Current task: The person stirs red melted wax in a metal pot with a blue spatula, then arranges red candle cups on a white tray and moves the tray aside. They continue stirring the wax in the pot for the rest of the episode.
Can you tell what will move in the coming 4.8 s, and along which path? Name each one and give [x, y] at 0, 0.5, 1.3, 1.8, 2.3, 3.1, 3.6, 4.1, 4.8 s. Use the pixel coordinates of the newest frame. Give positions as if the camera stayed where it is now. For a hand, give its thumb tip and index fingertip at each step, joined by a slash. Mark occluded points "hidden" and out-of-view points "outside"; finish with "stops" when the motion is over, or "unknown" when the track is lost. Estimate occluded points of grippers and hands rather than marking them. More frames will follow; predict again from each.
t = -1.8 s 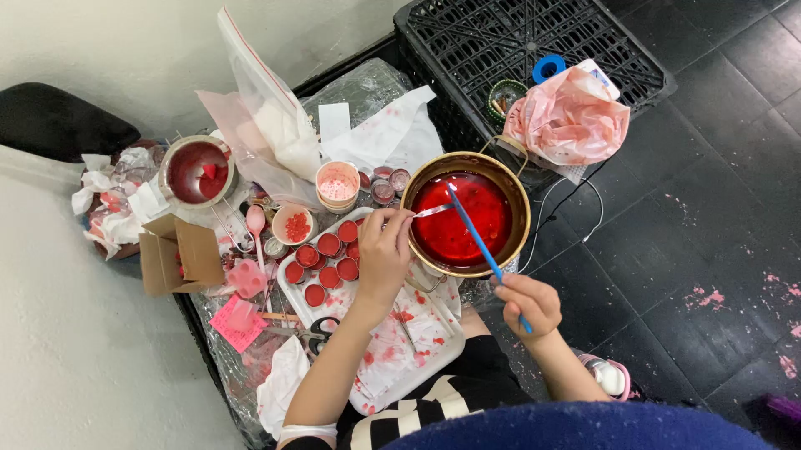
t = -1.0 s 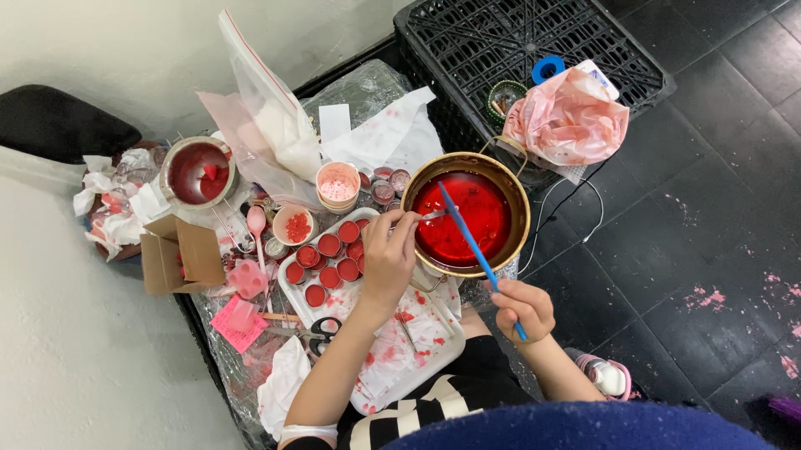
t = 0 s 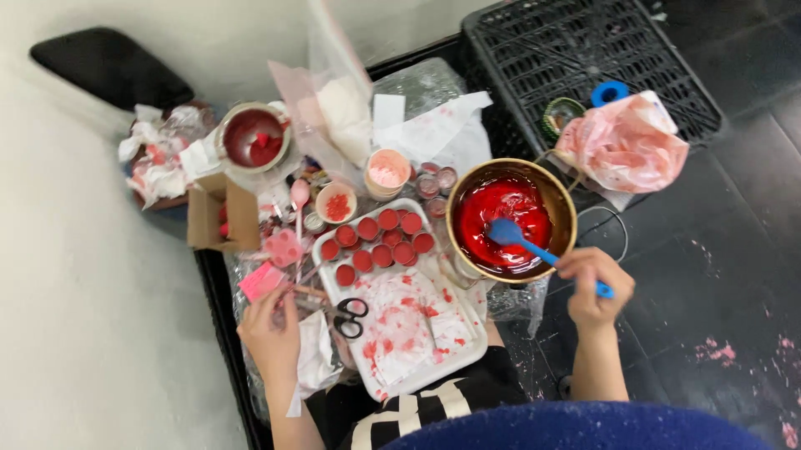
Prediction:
blue silicone spatula: [546, 256] [548, 261] [567, 248] [568, 224] [560, 189] [533, 172] [493, 202] [547, 239] [546, 244]
left hand: [290, 297]/[288, 287] [295, 317]/[273, 305] [464, 293]/[455, 278] [469, 294]/[457, 287] [471, 291]/[458, 293] [469, 293]/[457, 294] [466, 292]/[456, 291] [462, 285]/[450, 276] [463, 288]/[452, 279]
right hand: [585, 262]/[570, 273] [602, 257]/[581, 272] [622, 250]/[594, 263] [611, 229]/[607, 240] [582, 187]/[597, 186] [543, 167]/[553, 162] [509, 203]/[509, 196] [587, 243]/[576, 252] [590, 241]/[568, 254]

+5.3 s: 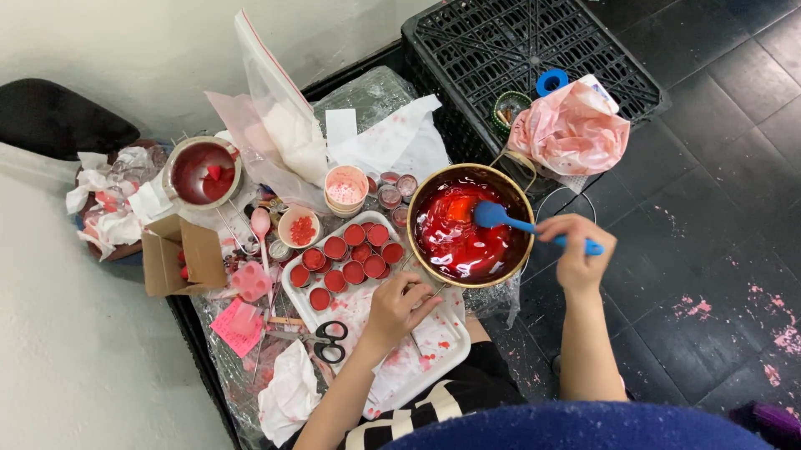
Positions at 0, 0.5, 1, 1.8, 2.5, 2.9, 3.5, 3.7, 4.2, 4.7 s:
blue silicone spatula: [531, 229] [524, 246] [516, 230] [531, 229] [510, 235] [525, 244] [522, 245] [517, 241] [583, 233] [575, 231]
right hand: [570, 223]/[544, 238] [573, 230]/[545, 248] [561, 221]/[540, 237] [574, 220]/[547, 238] [556, 227]/[534, 241] [572, 226]/[543, 245] [572, 225]/[541, 247] [565, 223]/[540, 244] [680, 258]/[608, 256] [659, 248]/[601, 249]

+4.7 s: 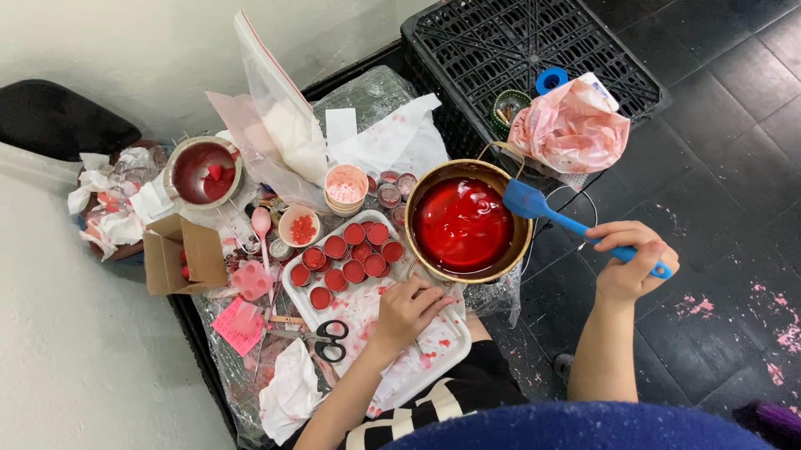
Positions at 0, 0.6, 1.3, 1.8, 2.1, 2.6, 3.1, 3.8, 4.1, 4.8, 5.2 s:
blue silicone spatula: [578, 228] [506, 217] [466, 230] [456, 230] [452, 242] [465, 263] [473, 231] [474, 244] [478, 245] [474, 231] [486, 217]
left hand: [451, 302]/[440, 293] [452, 303]/[439, 294] [452, 303]/[440, 294] [451, 303]/[441, 292] [449, 302]/[439, 292] [447, 302]/[438, 294] [445, 302]/[438, 294] [436, 295]/[429, 288] stops
right hand: [663, 243]/[604, 245] [549, 211]/[525, 225] [491, 236]/[483, 242] [479, 238]/[469, 243] [475, 248]/[465, 256] [493, 266]/[481, 278] [511, 219]/[490, 236] [524, 244]/[495, 252] [527, 241]/[497, 250] [527, 233]/[494, 236] [537, 210]/[504, 218]

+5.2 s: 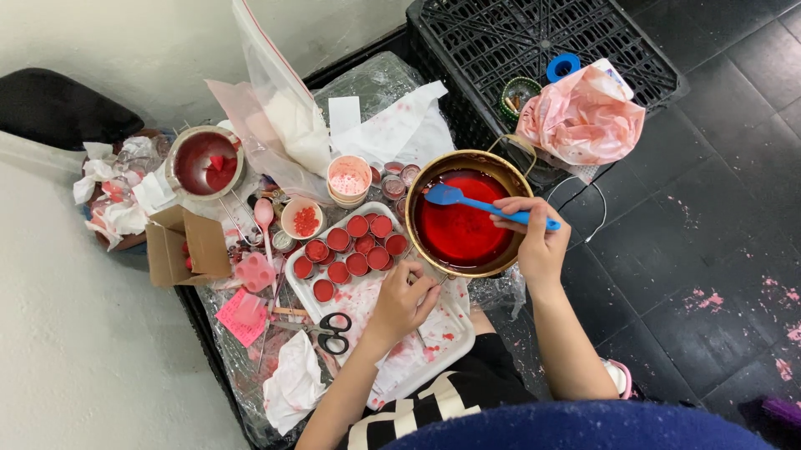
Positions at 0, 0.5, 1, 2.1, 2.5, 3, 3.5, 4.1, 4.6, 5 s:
blue silicone spatula: [488, 209] [466, 208] [465, 251] [468, 228] [484, 215] [502, 230] [543, 200] [500, 175] [462, 218] [500, 220]
left hand: [439, 290]/[432, 284] [436, 289]/[432, 285] [435, 288]/[429, 285] [436, 290]/[429, 286] [436, 290]/[428, 287] [430, 285]/[423, 274] [429, 278]/[414, 253] [427, 282]/[410, 266] [428, 284]/[412, 265] [430, 280]/[415, 257]
right hand: [540, 202]/[507, 210] [499, 208]/[479, 211] [499, 258]/[483, 259] [492, 231]/[478, 224] [519, 215]/[498, 215] [553, 220]/[525, 231] [560, 200]/[571, 194] [518, 176]/[520, 163] [476, 226]/[469, 218] [518, 220]/[515, 214]

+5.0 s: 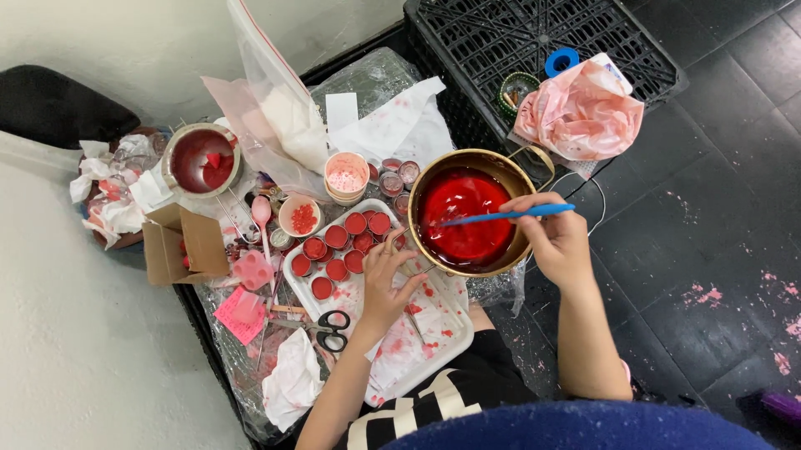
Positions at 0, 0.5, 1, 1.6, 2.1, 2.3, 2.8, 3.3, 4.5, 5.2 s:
blue silicone spatula: [498, 216] [544, 224] [528, 214] [548, 220] [547, 192] [541, 187] [533, 182] [528, 168] [521, 214] [534, 236]
right hand: [517, 216]/[513, 211] [578, 220]/[566, 225] [563, 215]/[544, 227] [587, 207]/[567, 227] [557, 200]/[565, 197] [553, 191]/[559, 189] [548, 190]/[551, 188] [540, 168]/[543, 162] [540, 214]/[537, 221] [567, 216]/[563, 237]

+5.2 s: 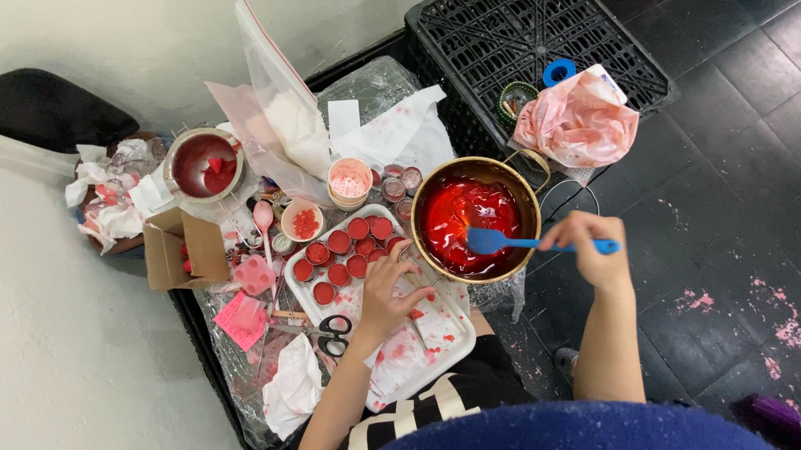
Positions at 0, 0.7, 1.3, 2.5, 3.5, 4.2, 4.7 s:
blue silicone spatula: [536, 244] [536, 237] [567, 222] [512, 231] [510, 237] [526, 251] [526, 251]
black-handled scissors: [319, 333] [319, 333] [319, 333] [319, 333] [339, 346] [304, 390] [309, 387]
left hand: [435, 292]/[412, 268] [434, 291]/[413, 267] [435, 291]/[413, 268] [433, 286]/[416, 256] [373, 350]/[351, 319] [342, 390]/[324, 390] [336, 375]/[325, 380]
right hand: [569, 225]/[564, 245] [569, 223]/[560, 239] [627, 229]/[599, 241] [557, 240]/[548, 231] [508, 264]/[503, 256] [415, 338]/[415, 321] [416, 337]/[410, 324]

